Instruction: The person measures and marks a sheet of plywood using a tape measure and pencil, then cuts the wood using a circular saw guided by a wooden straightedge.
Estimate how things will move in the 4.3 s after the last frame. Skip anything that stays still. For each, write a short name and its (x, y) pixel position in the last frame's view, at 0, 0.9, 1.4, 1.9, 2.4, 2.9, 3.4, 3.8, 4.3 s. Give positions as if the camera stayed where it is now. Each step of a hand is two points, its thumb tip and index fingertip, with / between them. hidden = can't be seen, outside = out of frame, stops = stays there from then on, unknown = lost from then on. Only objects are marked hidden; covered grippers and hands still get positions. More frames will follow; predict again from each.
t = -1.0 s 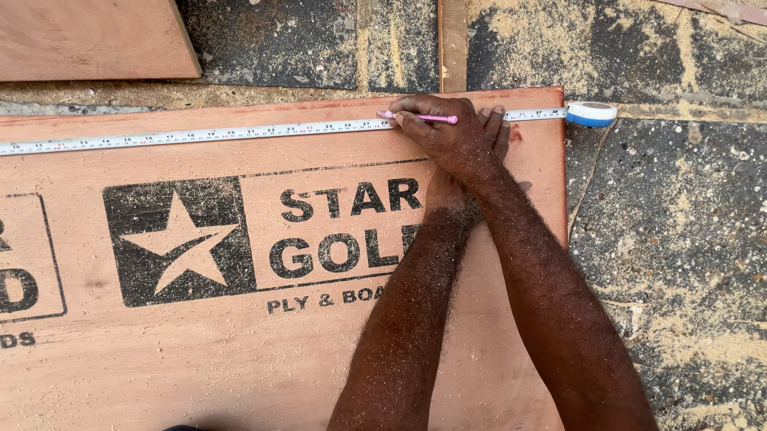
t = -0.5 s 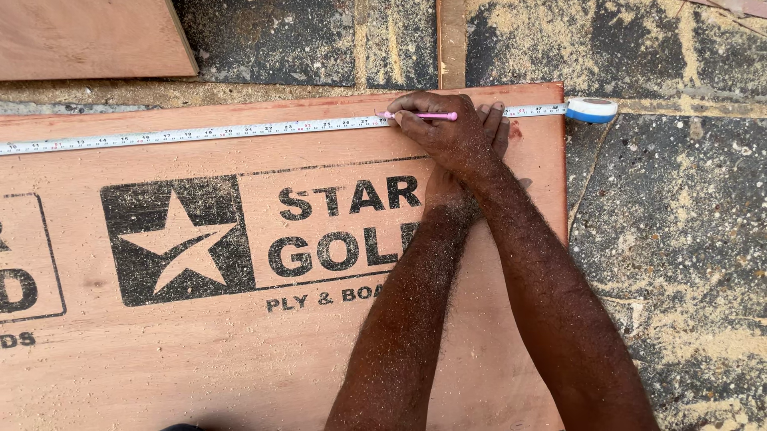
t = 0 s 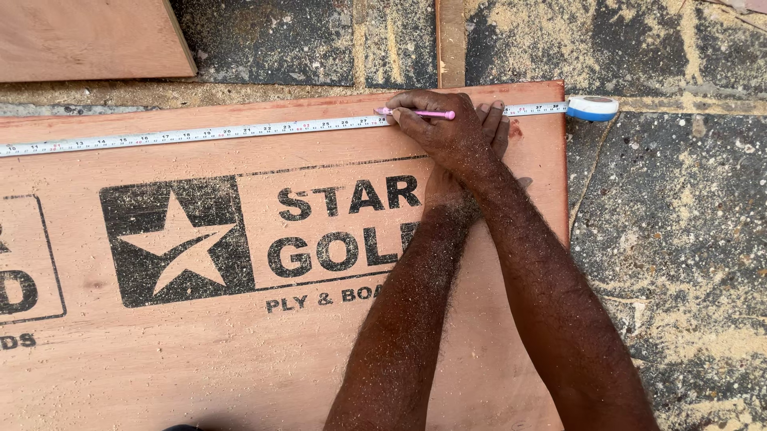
pink pencil: (416, 114) (414, 112) (411, 108) (434, 94) (584, 99) (484, 228) (569, 374) (566, 334) (609, 366)
blue and white tape measure: hidden (589, 108) (592, 109) (581, 120) (589, 110) (475, 260) (546, 390) (550, 356) hidden
Star Gold plywood sheet: (228, 333) (228, 333) (228, 333) (228, 333) (228, 333) (228, 333) (228, 333) (228, 333) (193, 346)
right hand: (396, 116)/(390, 106) (396, 111)/(388, 105) (387, 110)/(382, 103) (408, 85)/(398, 83) (568, 107)/(573, 92) (457, 236)/(459, 229) (550, 369)/(552, 356) (554, 326)/(560, 318) (590, 359)/(607, 355)

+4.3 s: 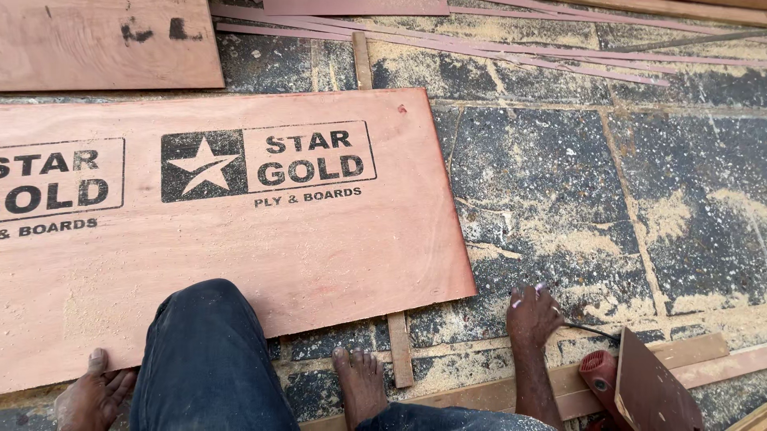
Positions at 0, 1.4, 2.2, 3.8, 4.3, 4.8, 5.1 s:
pink pencil: (529, 296) (502, 241) (488, 239) hidden outside stops
Star Gold plywood sheet: (230, 221) (256, 213) (248, 218) hidden (277, 239) stops
left hand: (97, 347)/(109, 356) (146, 358)/(136, 354) (108, 371)/(103, 394) unknown
right hand: (514, 294)/(524, 289) (485, 231)/(489, 234) (479, 229)/(481, 229) outside outside (370, 394)/(367, 378) (367, 401)/(357, 373)

